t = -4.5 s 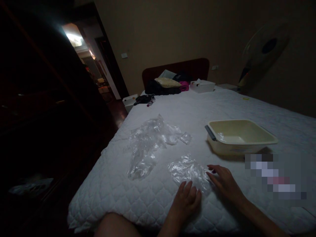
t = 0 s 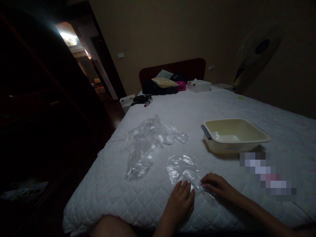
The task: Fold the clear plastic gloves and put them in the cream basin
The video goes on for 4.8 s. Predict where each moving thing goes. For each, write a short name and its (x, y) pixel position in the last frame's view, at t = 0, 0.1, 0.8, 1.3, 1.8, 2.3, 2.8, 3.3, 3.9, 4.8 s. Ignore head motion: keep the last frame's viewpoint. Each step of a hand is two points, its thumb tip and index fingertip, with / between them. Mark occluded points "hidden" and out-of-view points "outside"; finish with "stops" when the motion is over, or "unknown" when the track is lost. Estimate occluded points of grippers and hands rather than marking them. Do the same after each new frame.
clear plastic glove: (184, 172) (184, 172) (182, 172) (181, 170) (182, 171) (182, 175) (184, 177) (186, 179) (188, 179) (190, 181)
left hand: (193, 203)/(195, 191) (193, 203)/(195, 191) (191, 201)/(193, 190) (192, 202)/(192, 191) (192, 199)/(191, 187) (164, 169)/(167, 168) (165, 168)/(167, 167) (166, 169)/(168, 168) (166, 171)/(169, 169) (162, 176)/(166, 171)
right hand: (205, 185)/(201, 183) (202, 181)/(199, 179) (195, 178)/(192, 177) (189, 181)/(186, 182) (201, 192)/(197, 189) (195, 166)/(196, 169) (193, 167)/(192, 165) (196, 165)/(195, 165) (200, 165)/(196, 163) (204, 164)/(202, 165)

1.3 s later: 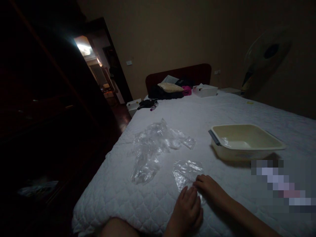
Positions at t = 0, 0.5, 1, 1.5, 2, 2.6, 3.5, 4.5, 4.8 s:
clear plastic glove: (188, 175) (190, 177) (190, 181) (191, 184) (194, 186) (196, 185) (198, 188) (190, 179) (191, 181)
left hand: (201, 210)/(201, 199) (200, 207)/(199, 194) (172, 173)/(174, 173) (172, 173)/(173, 172) (173, 174)/(175, 173) (173, 176)/(176, 174) (170, 180)/(173, 175) (179, 176)/(173, 174) (180, 177)/(175, 174)
right hand: (197, 188)/(193, 188) (210, 201)/(206, 196) (204, 173)/(204, 175) (201, 173)/(200, 171) (204, 171)/(203, 171) (208, 171)/(204, 169) (213, 171)/(210, 172) (202, 172)/(202, 172) (202, 175)/(201, 174)

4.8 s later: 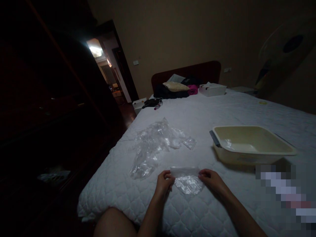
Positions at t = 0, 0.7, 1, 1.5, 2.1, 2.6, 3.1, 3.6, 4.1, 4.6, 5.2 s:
clear plastic glove: (187, 180) (188, 188) (183, 189) (187, 192) (200, 188) (195, 185) (197, 179) (195, 183) (196, 178) (192, 181) (193, 181)
left hand: (177, 175)/(172, 172) (175, 183)/(174, 183) (174, 185)/(175, 185) (172, 188)/(175, 181) (178, 205)/(182, 189) (187, 216)/(191, 195) (187, 213)/(190, 193) (186, 216)/(188, 195) (186, 213)/(188, 194) (187, 210)/(188, 194) (186, 210)/(189, 194)
right hand: (199, 176)/(199, 175) (198, 169)/(196, 163) (184, 196)/(185, 182) (184, 211)/(184, 190) (204, 210)/(199, 188) (200, 200)/(192, 184) (195, 207)/(186, 186) (214, 186)/(208, 171) (185, 206)/(178, 185) (199, 190)/(193, 174) (198, 190)/(194, 173)

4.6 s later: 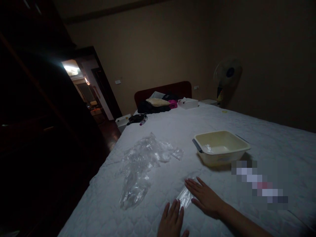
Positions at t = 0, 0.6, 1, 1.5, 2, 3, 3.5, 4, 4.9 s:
clear plastic glove: (187, 193) (188, 192) (186, 190) (183, 191) (185, 200) (182, 192) (179, 185) (183, 190) (181, 191)
left hand: (187, 228)/(185, 208) (186, 228)/(186, 208) (187, 227)/(185, 207) (188, 227)/(188, 214) (177, 202)/(182, 195) (178, 200)/(180, 200) (175, 191)/(177, 191) (176, 193)/(176, 186) (176, 194)/(177, 188)
right hand: (194, 201)/(186, 184) (193, 200)/(186, 184) (195, 193)/(191, 178) (191, 204)/(186, 202) (193, 202)/(186, 200) (189, 200)/(188, 199) (185, 186)/(187, 194) (186, 188)/(185, 185) (191, 198)/(183, 195)

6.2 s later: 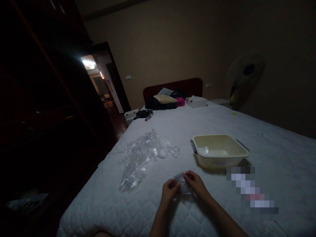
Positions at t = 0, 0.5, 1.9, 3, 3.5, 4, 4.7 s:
clear plastic glove: (182, 184) (208, 145) hidden (204, 152) stops
clear plastic glove: (175, 152) (175, 152) (175, 152) (174, 174) (173, 182) (175, 182) (169, 181)
left hand: (181, 183)/(179, 185) (176, 179)/(179, 175) (174, 177)/(177, 176) (174, 174)/(172, 169) (172, 180)/(170, 184) (161, 179)/(167, 185) (151, 180)/(160, 180)
right hand: (183, 174)/(183, 178) (212, 140)/(211, 141) (194, 139)/(194, 137) (177, 170)/(174, 169) (180, 169)/(178, 167) (179, 177)/(178, 176) (174, 180)/(175, 184)

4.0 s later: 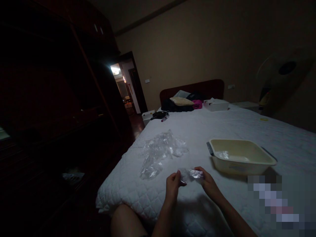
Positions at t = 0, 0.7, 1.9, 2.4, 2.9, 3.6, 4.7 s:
clear plastic glove: (191, 176) (185, 174) (182, 190) (196, 176) (184, 188) (187, 195) (193, 183)
left hand: (179, 169)/(183, 177) (170, 168)/(177, 171) (165, 170)/(172, 183) (188, 177)/(188, 174) (172, 166)/(170, 163) (169, 172)/(175, 169) (177, 170)/(177, 169)
right hand: (195, 171)/(193, 170) (191, 172)/(191, 176) (191, 179)/(190, 180) (206, 174)/(207, 175) (206, 176)/(207, 174) (193, 168)/(193, 170) (188, 156)/(189, 158)

